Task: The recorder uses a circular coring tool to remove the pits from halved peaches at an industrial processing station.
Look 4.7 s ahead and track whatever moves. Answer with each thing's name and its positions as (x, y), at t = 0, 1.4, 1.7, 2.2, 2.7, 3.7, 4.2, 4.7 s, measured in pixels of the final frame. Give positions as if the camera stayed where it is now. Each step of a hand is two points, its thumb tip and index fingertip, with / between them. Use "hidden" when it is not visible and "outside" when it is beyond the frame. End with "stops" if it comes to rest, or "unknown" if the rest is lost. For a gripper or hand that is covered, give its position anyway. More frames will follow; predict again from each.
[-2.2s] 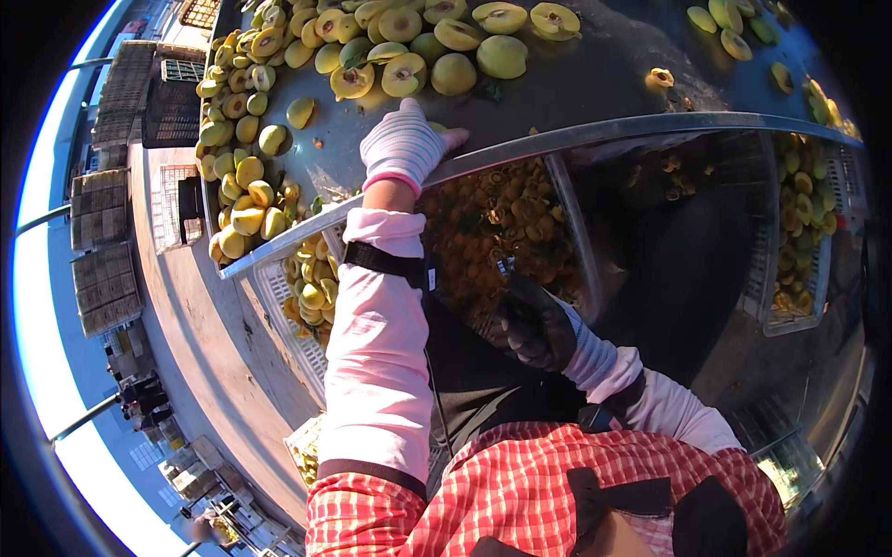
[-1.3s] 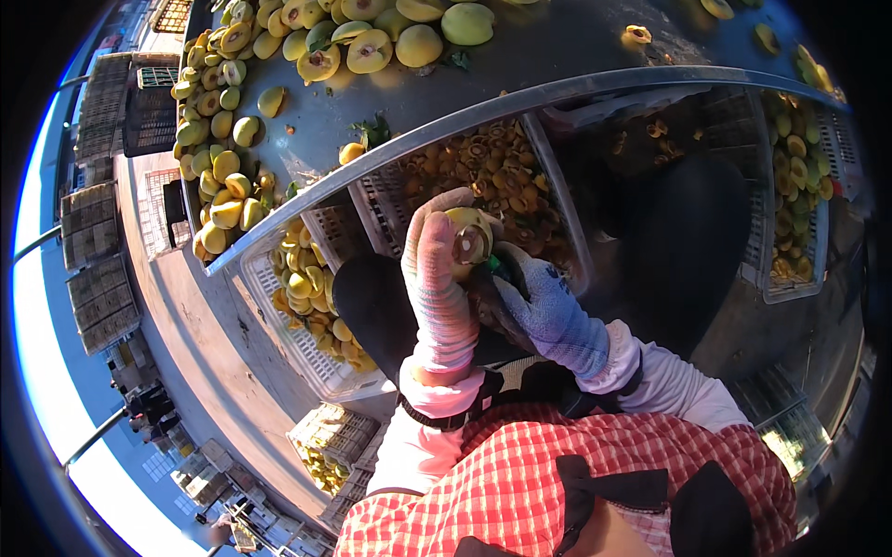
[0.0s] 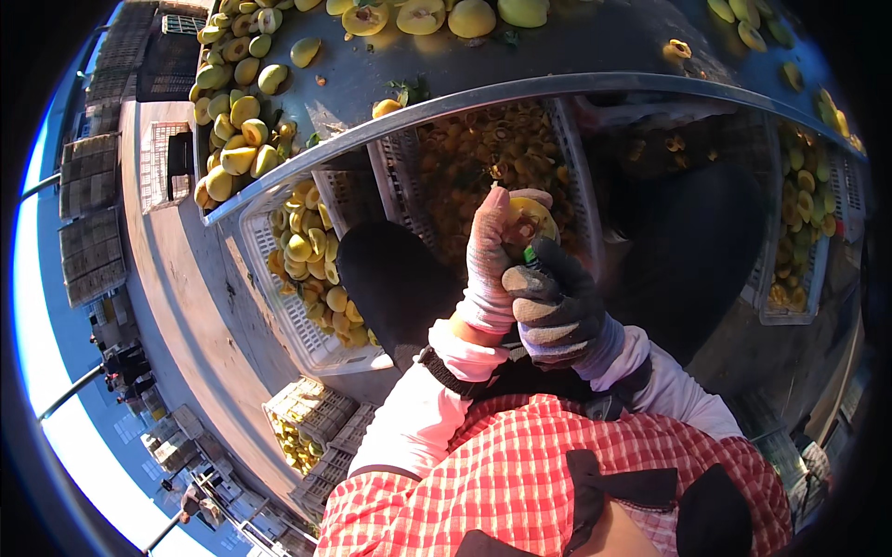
green-handled coring tool: (530, 253) (535, 139) (508, 203) (508, 235) (533, 276) (491, 8) (559, 140) (494, 163)
yellow peach half: (421, 15) (480, 114) (476, 167) (497, 200) (493, 224) hidden hidden hidden
yellow peach half: (365, 18) (365, 18) (365, 18) (365, 18) (365, 18) (365, 18) (390, 23) (431, 137)
left hand: (495, 186)/(543, 194) (498, 111)/(481, 100) (449, 160)/(469, 156) (492, 177)/(504, 181) (463, 188)/(495, 202) (316, 114)/(310, 107) (405, 22)/(374, 11) (410, 128)/(429, 128)
right hand: (542, 242)/(541, 277) (539, 179)/(527, 184) (507, 222)/(515, 203) (503, 259)/(496, 264) (535, 235)/(545, 293) (510, 23)/outside (554, 159)/(554, 137) (482, 181)/(494, 164)

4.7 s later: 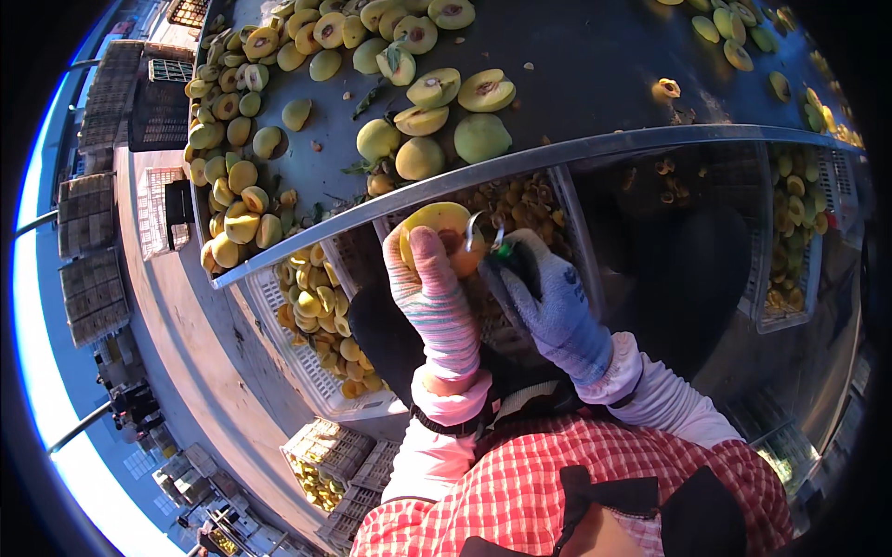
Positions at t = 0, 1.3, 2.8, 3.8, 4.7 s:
green-handled coring tool: (499, 248) (518, 304) (493, 268) (511, 280) (521, 304)
yellow peach half: (442, 238) (507, 292) hidden hidden hidden
greenish peach half: (378, 139) (378, 139) (475, 242) (505, 275) (509, 293)
left hand: (420, 226)/(436, 215) (501, 275)/(500, 264) (417, 218)/(464, 205) (479, 274)/(483, 231) (477, 274)/(498, 259)
right hand: (489, 268)/(499, 248) (518, 325)/(509, 334) (503, 286)/(493, 305) (511, 294)/(497, 293) (516, 320)/(510, 300)

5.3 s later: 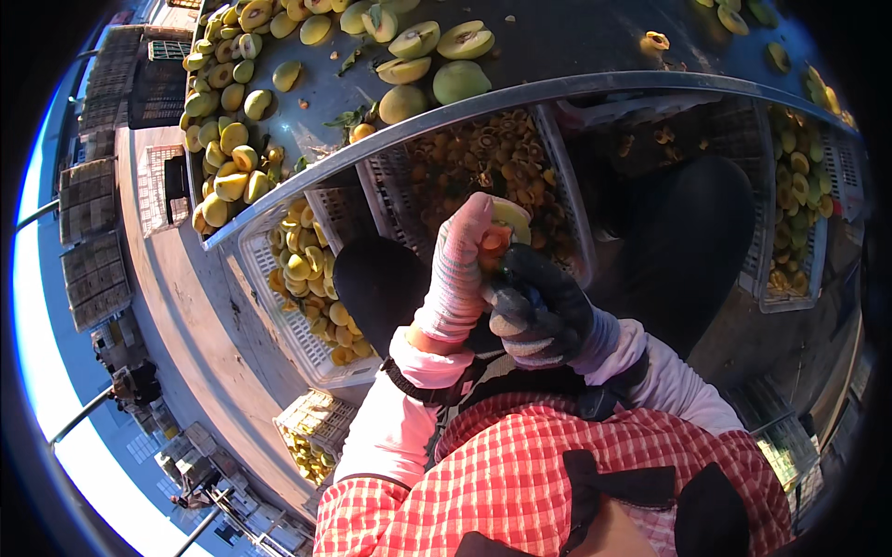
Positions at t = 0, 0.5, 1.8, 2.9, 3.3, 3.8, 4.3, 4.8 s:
green-handled coring tool: (513, 265) (512, 210) (482, 234) (507, 245) (511, 245) (513, 246) (515, 269) (491, 243)
greenish peach half: (503, 227) (335, 245) hidden hidden hidden hidden hidden hidden
yellow peach half: (403, 104) (403, 104) (452, 208) (483, 217) (488, 218) (500, 223) (482, 239) hidden
left hand: (470, 189)/(512, 211) (313, 245)/(336, 225) (449, 204)/(444, 169) (454, 212)/(472, 196) (471, 214)/(483, 206) (484, 206)/(497, 199) (441, 206)/(494, 200) (407, 95)/(370, 83)
right hand: (515, 246)/(520, 304) (523, 212)/(504, 256) (484, 250)/(491, 219) (501, 256)/(500, 234) (501, 261)/(496, 245) (506, 263)/(494, 266) (527, 247)/(530, 308) (505, 248)/(496, 282)

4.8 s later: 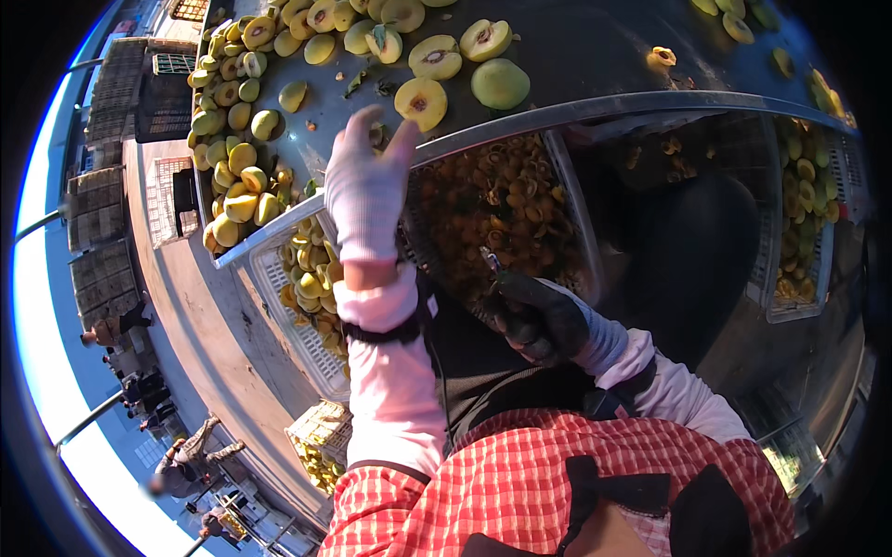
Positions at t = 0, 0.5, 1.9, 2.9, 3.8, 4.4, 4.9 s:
green-handled coring tool: (496, 273) (520, 230) (556, 208) (522, 262) (531, 271) (530, 274) (534, 300)
yellow peach half: (421, 103) (493, 208) hidden hidden hidden hidden hidden
large green peach half: (500, 84) (500, 84) (486, 88) (493, 235) (505, 245) (514, 250) (536, 256)
left hand: (409, 124)/(372, 112) (479, 168)/(489, 171) (510, 96)/(475, 62) (453, 243)/(475, 216) (473, 228)/(497, 207) (496, 235)/(502, 220) (511, 227)/(532, 231)
right hand: (510, 278)/(502, 311) (520, 245)/(526, 216) (570, 217)/(546, 238) (518, 286)/(529, 258) (528, 288)/(529, 257) (530, 302)/(526, 269) (546, 278)/(554, 328)

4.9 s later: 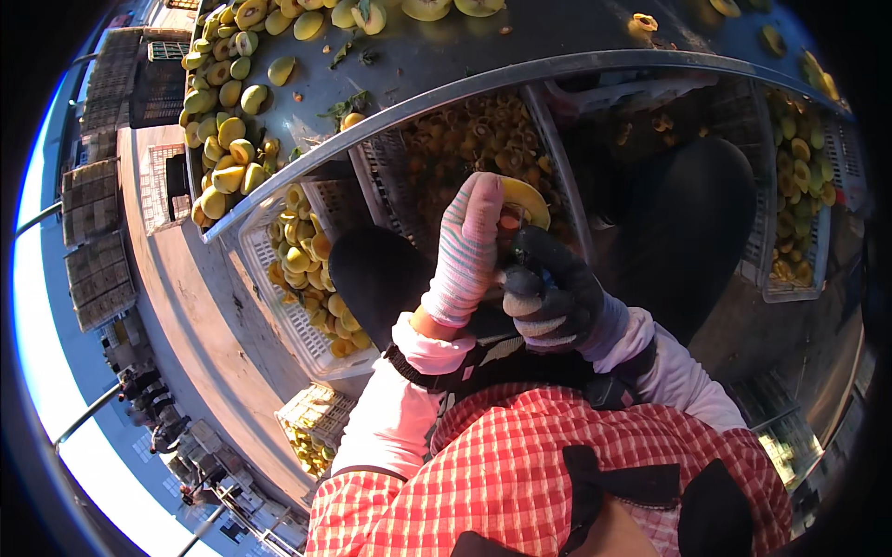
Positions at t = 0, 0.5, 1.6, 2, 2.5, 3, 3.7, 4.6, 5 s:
green-handled coring tool: (516, 251) (511, 225) (493, 213) (484, 211) (492, 247) (520, 213) hidden (471, 229) (477, 252)
yellow-green peach half: (426, 6) (426, 6) (473, 175) (486, 186) (486, 211) (348, 256) hidden hidden hidden
yellow peach half: (479, 4) (479, 4) (479, 4) (479, 4) (479, 4) (479, 4) (517, 15) (416, 206) (461, 215)
left hand: (491, 175)/(514, 183) (306, 184)/(289, 183) (440, 154)/(462, 151) (476, 158)/(497, 165) (464, 178)/(491, 188) (346, 231)/(346, 227) (520, 30)/(505, 8) (406, 197)/(429, 184) (439, 197)/(484, 201)
right hand: (529, 230)/(537, 278) (523, 216)/(513, 263) (492, 226)/(498, 201) (494, 259)/(484, 243) (505, 222)/(519, 263) (536, 201)/(533, 237) (564, 185)/(533, 201) (471, 245)/(471, 215) (499, 225)/(499, 277)

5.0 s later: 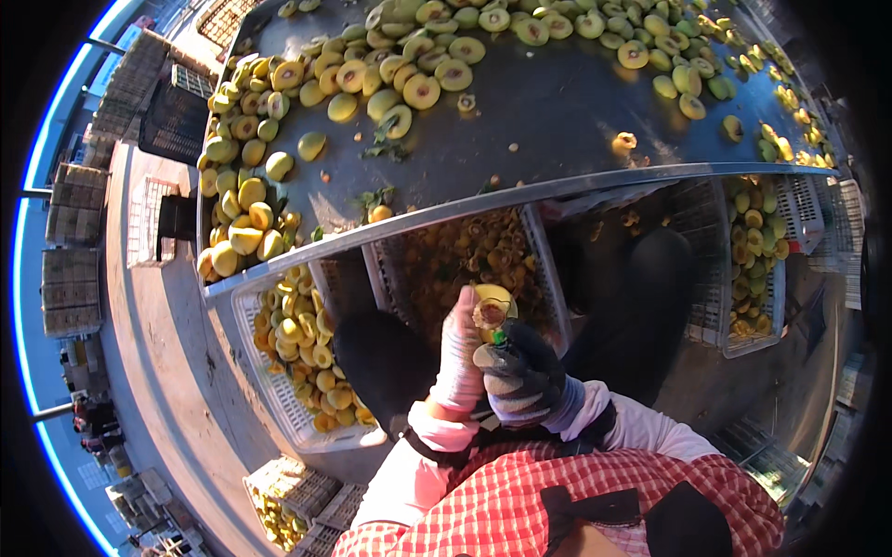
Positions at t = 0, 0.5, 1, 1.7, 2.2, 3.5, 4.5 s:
green-handled coring tool: (498, 336) (638, 162) (602, 56) (587, 41) (593, 40) (517, 176) (477, 324)
yellow peach half: hidden hidden hidden hidden hidden (499, 201) (460, 302)
heap of peach halves: (369, 77) (369, 77) (369, 77) (352, 114) (416, 149) stops
left hand: (465, 290)/(498, 294) (287, 353)/(266, 350) (206, 127)/(194, 134) (276, 93)/(289, 86) (240, 58)/(245, 61) (536, 252)/(491, 124) (431, 287)/(447, 277)
right hand: (513, 314)/(518, 355) (642, 166)/(630, 190) (601, 56)/(603, 37) (594, 53)/(603, 33) (595, 52)/(604, 33) (519, 202)/(506, 183) (475, 340)/(483, 328)

